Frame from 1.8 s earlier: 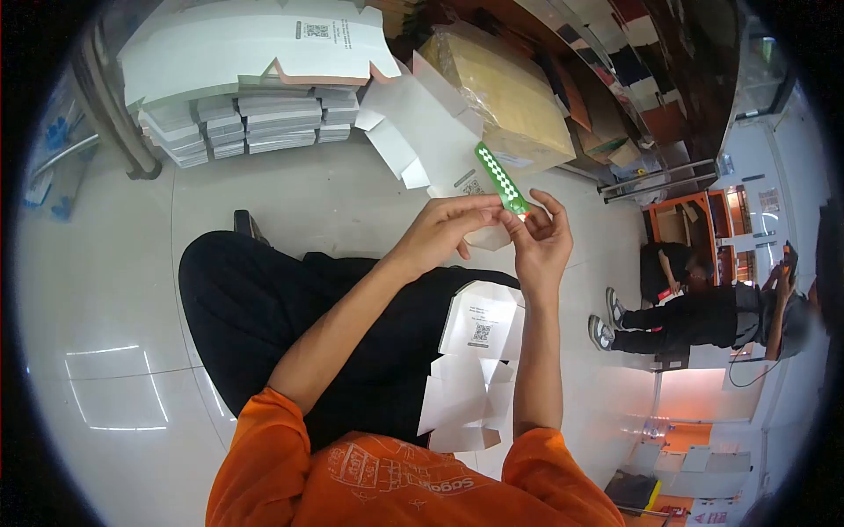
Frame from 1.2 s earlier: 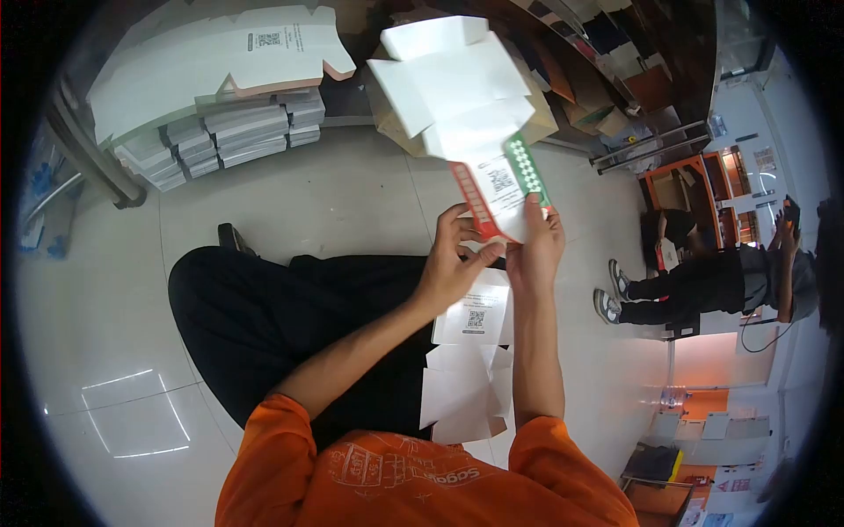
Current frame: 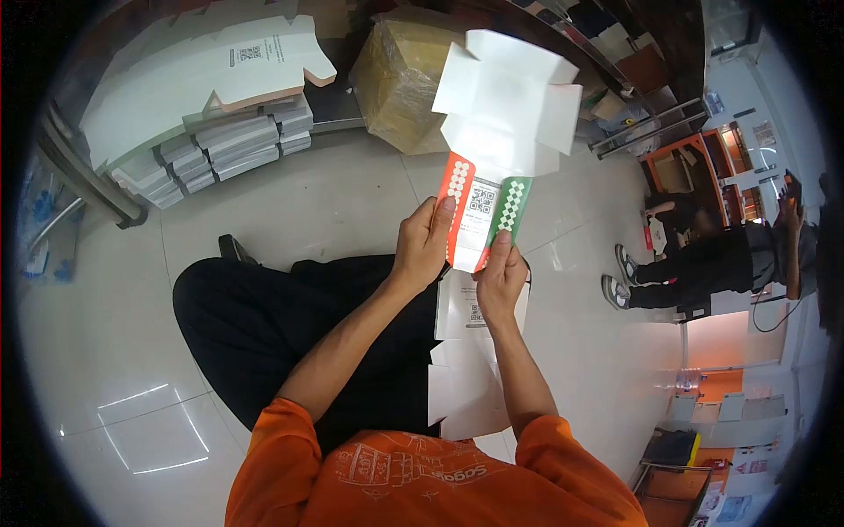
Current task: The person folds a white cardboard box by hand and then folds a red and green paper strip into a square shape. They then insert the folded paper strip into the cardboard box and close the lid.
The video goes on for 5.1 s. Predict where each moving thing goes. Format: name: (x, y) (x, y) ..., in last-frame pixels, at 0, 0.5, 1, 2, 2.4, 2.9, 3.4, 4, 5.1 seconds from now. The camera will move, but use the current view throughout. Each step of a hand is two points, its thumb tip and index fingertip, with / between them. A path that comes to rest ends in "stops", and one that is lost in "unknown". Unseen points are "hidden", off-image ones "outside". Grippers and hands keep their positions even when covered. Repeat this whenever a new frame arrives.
white cardboard box blank with orange and green flaps: (498, 148) (504, 146) (522, 183) (497, 183) (484, 242) (486, 235) (486, 239) (485, 238) (499, 233)
left hand: (451, 200)/(453, 214) (450, 198)/(458, 204) (503, 245)/(498, 194) (489, 207)/(483, 193) (494, 211)/(499, 202) (488, 207)/(493, 198) (486, 208)/(493, 208) (482, 209)/(488, 209) (497, 229)/(502, 214)
right hand: (500, 231)/(478, 244) (497, 239)/(473, 242) (527, 217)/(535, 203) (527, 228)/(535, 224) (503, 230)/(508, 225) (501, 220)/(513, 216) (503, 227)/(513, 223) (503, 231)/(513, 229) (509, 223)/(512, 227)

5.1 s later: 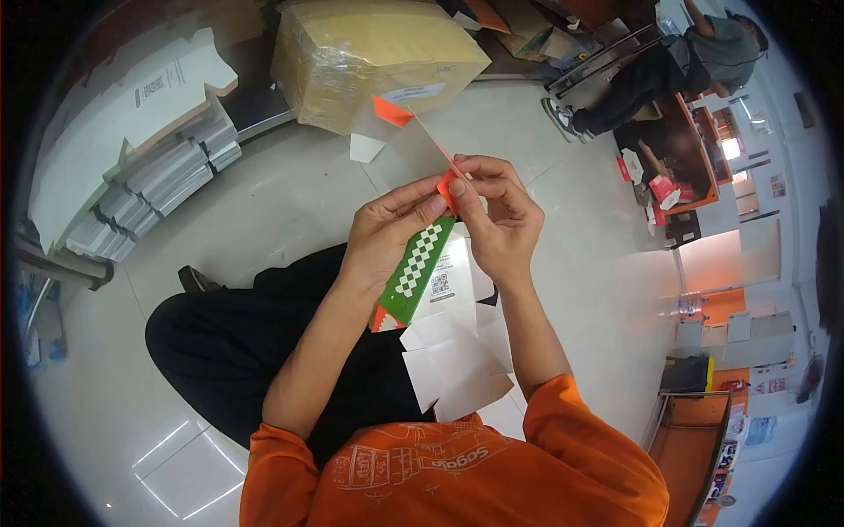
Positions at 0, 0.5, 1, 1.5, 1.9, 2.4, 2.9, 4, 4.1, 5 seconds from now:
white cardboard box blank with orange and green flaps: (444, 198) (437, 188) (442, 191) (440, 190) (442, 193) (445, 187) (445, 190) (447, 203) (442, 202) (427, 187)
left hand: (441, 194)/(446, 175) (436, 193)/(444, 177) (436, 190)/(438, 169) (435, 200)/(435, 174) (435, 199)/(438, 169) (437, 194)/(427, 166) (438, 197)/(433, 168) (433, 191)/(434, 171) (431, 191)/(433, 172) (415, 187)/(412, 168)
right hand: (452, 184)/(457, 188) (451, 183)/(461, 182) (453, 193)/(467, 190) (443, 188)/(450, 185) (443, 193)/(453, 188) (456, 180)/(459, 178) (450, 184)/(453, 181) (473, 200)/(487, 191) (474, 202)/(484, 192) (455, 196)/(467, 189)

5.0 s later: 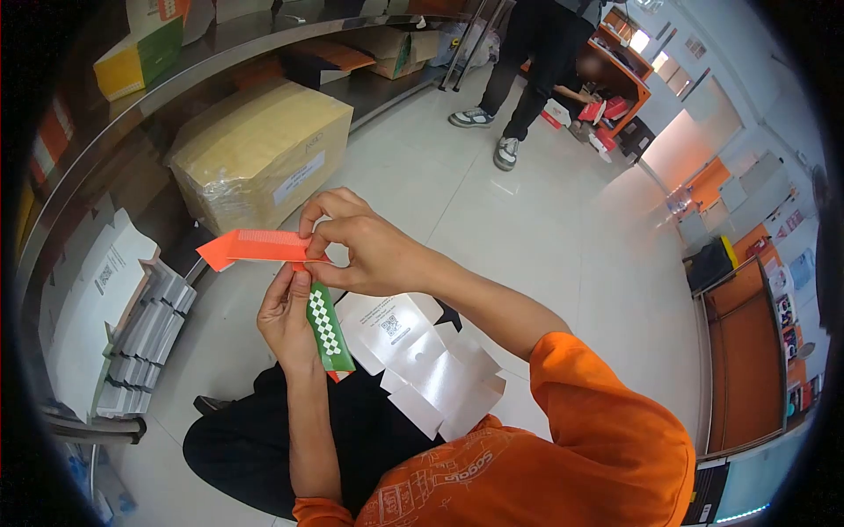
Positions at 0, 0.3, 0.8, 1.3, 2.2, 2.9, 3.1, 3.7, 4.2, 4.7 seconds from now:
white cardboard box blank with orange and green flaps: (303, 269) (306, 266) (299, 265) (299, 265) (296, 272) (318, 272) (323, 278) (320, 276) stops
left hand: (300, 272)/(295, 256) (303, 271)/(298, 255) (304, 276)/(300, 261) (306, 278)/(301, 263) (291, 273)/(264, 246) (309, 281)/(287, 256) (311, 281)/(295, 267) (308, 279)/(290, 273) stops
right hand: (318, 268)/(322, 259) (317, 267)/(319, 257) (314, 269)/(314, 259) (312, 274)/(314, 266) (300, 261)/(284, 234) (322, 282)/(304, 251) (325, 280)/(316, 258) (316, 275)/(311, 258) stops

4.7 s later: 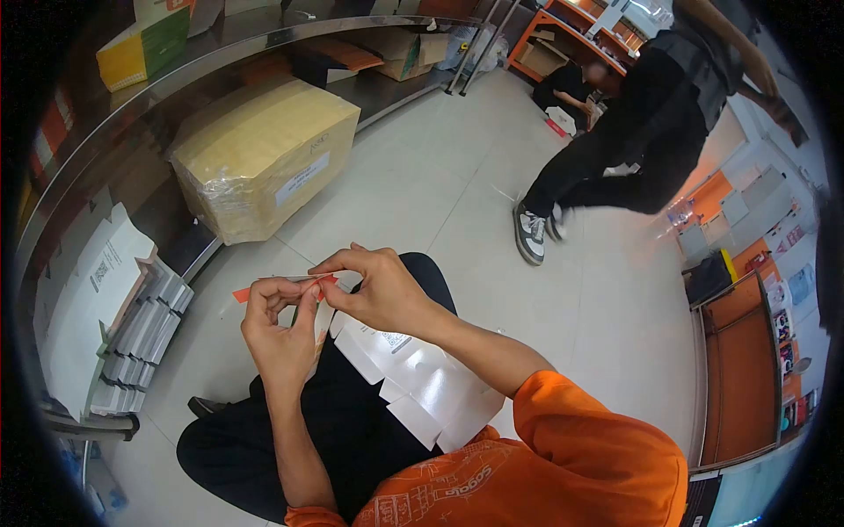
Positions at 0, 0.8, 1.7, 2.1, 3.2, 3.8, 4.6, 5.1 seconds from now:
white cardboard box blank with orange and green flaps: (323, 283) (308, 276) (298, 277) (308, 282) (319, 268) (316, 274) (319, 269) (313, 265)
left hand: (314, 287)/(295, 284) (303, 284)/(273, 267) (298, 284)/(271, 263) (301, 283)/(279, 268) (326, 274)/(326, 256) (313, 278)/(316, 263) (311, 278)/(313, 258) (311, 277)/(306, 255)
right hand: (326, 282)/(318, 269) (314, 278)/(312, 257) (307, 265)/(304, 255) (310, 265)/(313, 260) (328, 265)/(330, 253) (330, 282)/(331, 271) (334, 280)/(336, 265) (329, 271)/(337, 263)

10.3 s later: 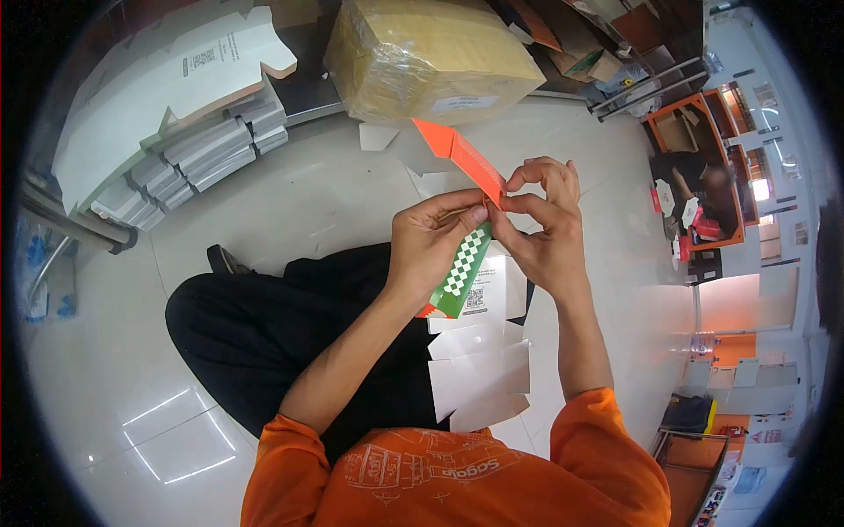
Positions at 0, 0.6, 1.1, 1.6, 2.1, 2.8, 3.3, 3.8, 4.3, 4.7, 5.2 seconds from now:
white cardboard box blank with orange and green flaps: (491, 198) (500, 199) (490, 196) (489, 198) (482, 189) (434, 168) (438, 165) (468, 203) (477, 205) (481, 209) (470, 242)
right hand: (497, 211)/(505, 205) (502, 207)/(516, 206) (498, 202)/(502, 191) (495, 208)/(498, 195) (487, 200)/(487, 191) (482, 193)/(476, 198) (494, 184)/(483, 190) (482, 200)/(481, 188) (490, 210)/(488, 190) (492, 213)/(500, 192) (491, 214)/(506, 185)

